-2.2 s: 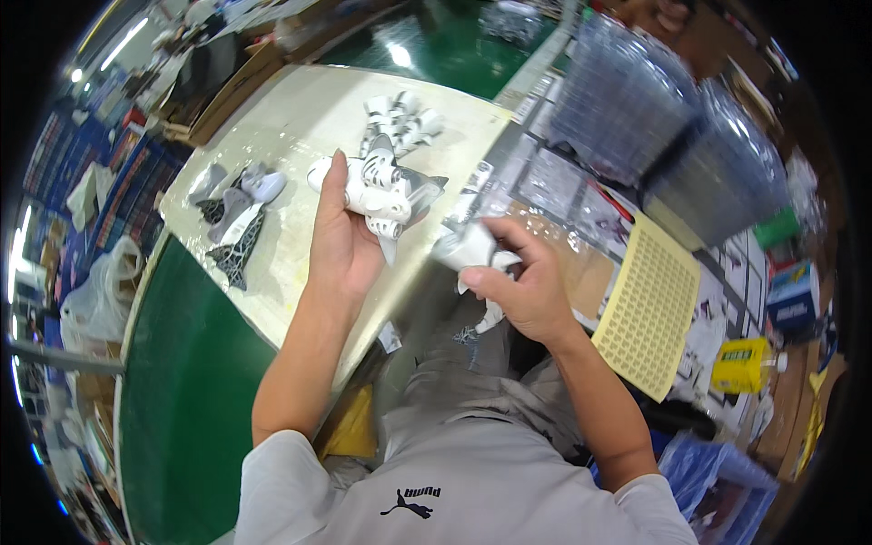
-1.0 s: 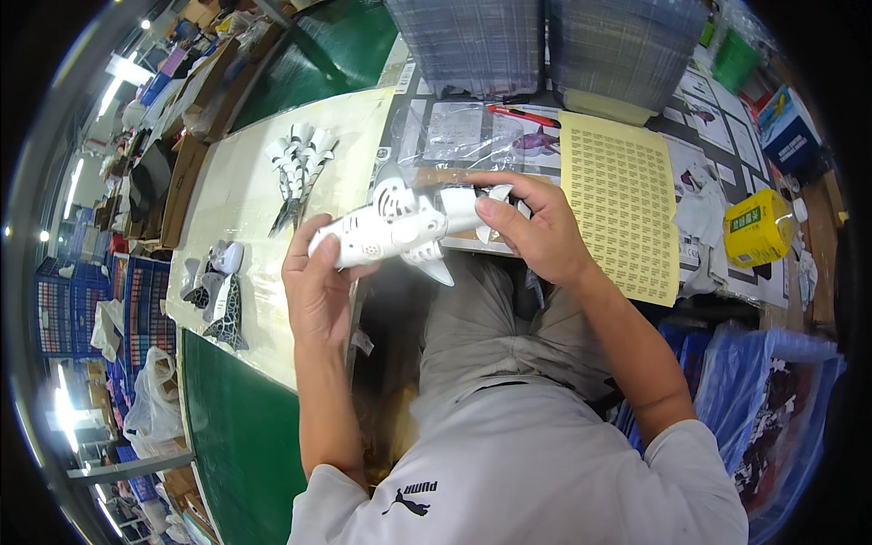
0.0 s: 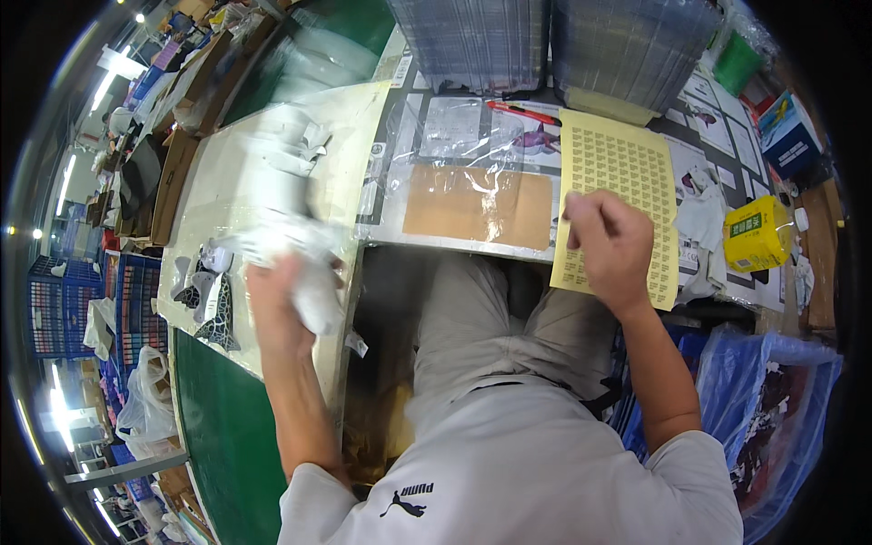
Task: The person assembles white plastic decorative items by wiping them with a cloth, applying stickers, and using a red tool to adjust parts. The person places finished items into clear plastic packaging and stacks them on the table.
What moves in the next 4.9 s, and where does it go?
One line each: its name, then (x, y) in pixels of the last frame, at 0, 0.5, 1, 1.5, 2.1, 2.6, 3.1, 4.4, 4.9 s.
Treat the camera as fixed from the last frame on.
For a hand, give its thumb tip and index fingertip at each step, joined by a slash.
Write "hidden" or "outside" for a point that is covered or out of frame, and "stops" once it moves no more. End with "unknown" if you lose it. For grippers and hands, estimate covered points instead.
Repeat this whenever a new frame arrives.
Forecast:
toy shark body: (293, 256) (409, 283) (422, 297) (470, 100) (420, 175) (455, 153) stops
segmented toy shark tail: (297, 116) (500, 217) (521, 234) (528, 99) (402, 198) (426, 183) (442, 182) hidden hidden
left hand: (286, 247)/(300, 222) (423, 334)/(436, 218) (410, 300)/(441, 231) (421, 190)/(383, 159) (426, 192)/(413, 157) (401, 197)/(405, 169) (409, 209)/(406, 159) (480, 234)/(496, 150) (504, 247)/(521, 185)
right hand: (573, 205)/(565, 219) (504, 242)/(490, 201) (520, 231)/(498, 239) (492, 148)/(478, 82) (443, 187)/(437, 162) (493, 168)/(507, 145) outside outside unknown

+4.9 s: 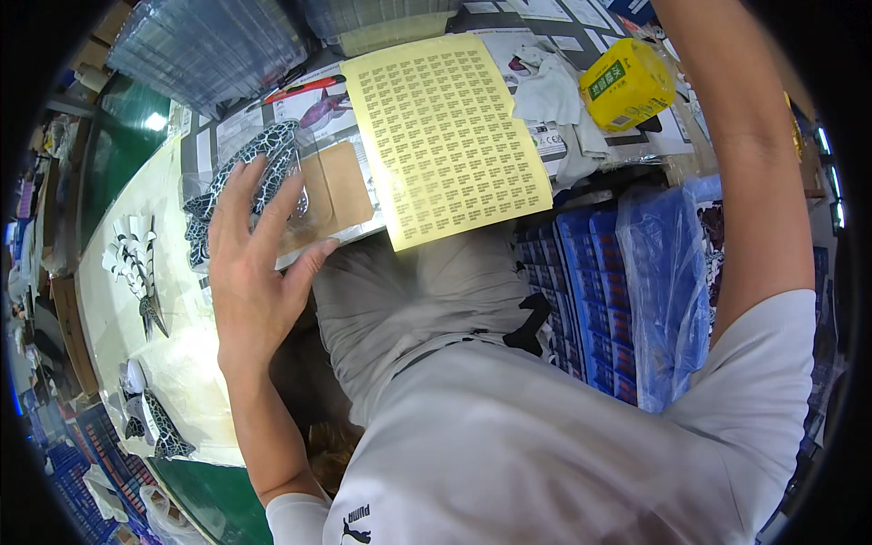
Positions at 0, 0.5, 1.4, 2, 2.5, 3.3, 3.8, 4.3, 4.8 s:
white remote controller: (132, 377) (132, 377) (132, 377) (132, 377) (123, 368) (238, 313) (277, 316) (300, 293) (322, 320)
left hand: (320, 244)/(296, 177) (101, 348)/(111, 213) (178, 198)/(199, 186) (158, 412)/(154, 418) (139, 347)/(131, 354) (246, 355)/(209, 284) (298, 357)/(214, 275) (328, 330)/(247, 254) (250, 310)/(271, 289)

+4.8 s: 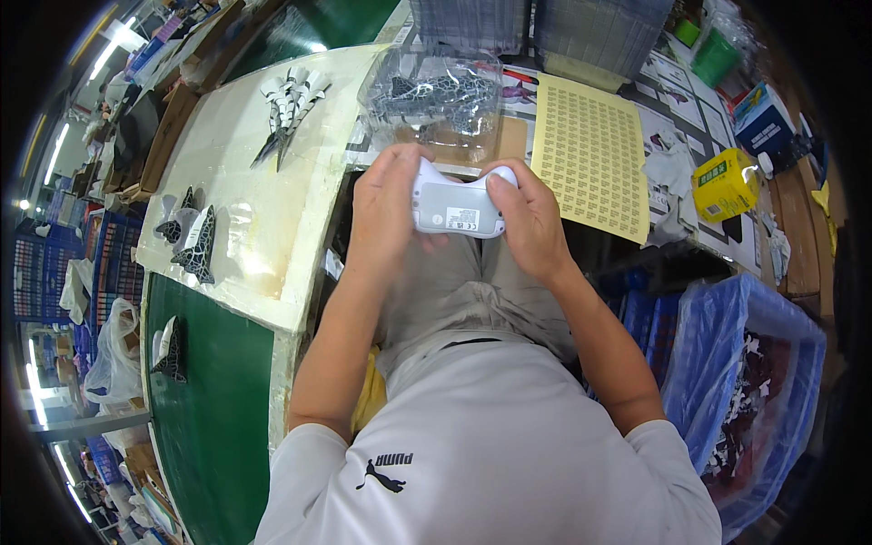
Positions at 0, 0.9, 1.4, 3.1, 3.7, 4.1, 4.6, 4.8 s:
white remote controller: (461, 203) (448, 192) (444, 204) (428, 248) (512, 213) (503, 247) (452, 234) (484, 230)
black patterned shark fin piece: (168, 349) (168, 349) hidden (176, 289) (211, 220) (205, 210) (233, 178) (233, 178)
left hand: (417, 157)/(434, 162) (403, 168)/(468, 175) (398, 188)/(448, 192) (153, 291)/(161, 283) (176, 202)/(172, 192) (214, 216)/(206, 212) (261, 252)/(229, 215) (406, 272)/(389, 214)
right hand: (491, 181)/(483, 188) (508, 146)/(473, 154) (537, 202)/(530, 184) (443, 220)/(435, 223) (495, 212)/(491, 194) (507, 241)/(495, 229) (443, 243)/(437, 223) (453, 250)/(445, 229)

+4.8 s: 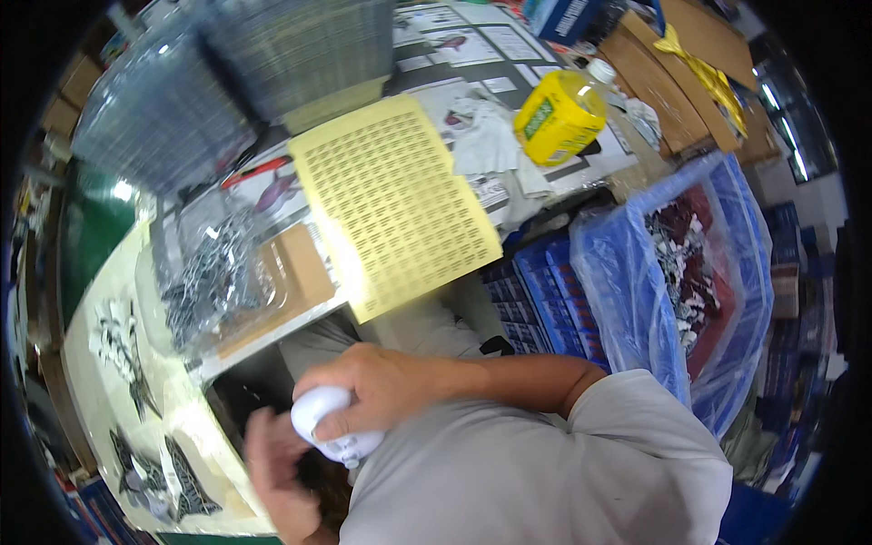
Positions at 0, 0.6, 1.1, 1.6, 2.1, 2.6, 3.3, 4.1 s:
white remote controller: (335, 424) (351, 358) (348, 358) (349, 359) (351, 284) (349, 271) (343, 276) (336, 287)
grey wiping rag: (515, 170) (496, 110) (507, 144) (507, 144) (491, 126) (392, 257) (394, 283) (376, 288)
small pale cloth: (484, 143) (468, 136) (443, 142) stops
yellow plastic bottle: (561, 117) (561, 117) (562, 105) (569, 102) stops
left hand: (312, 463)/(261, 414) (346, 356)/(330, 307) (340, 356)/(332, 309) (331, 349)/(329, 307) (327, 290)/(341, 238) (329, 265)/(316, 212) (328, 269)/(309, 225) (318, 275)/(298, 232)
right hand: (327, 436)/(309, 404) (480, 126)/(489, 129) (567, 128)/(629, 112) (564, 112)/(635, 90) (485, 53)/(491, 59) (360, 210)/(362, 192) (358, 205)/(346, 223) (347, 229)/(345, 235)

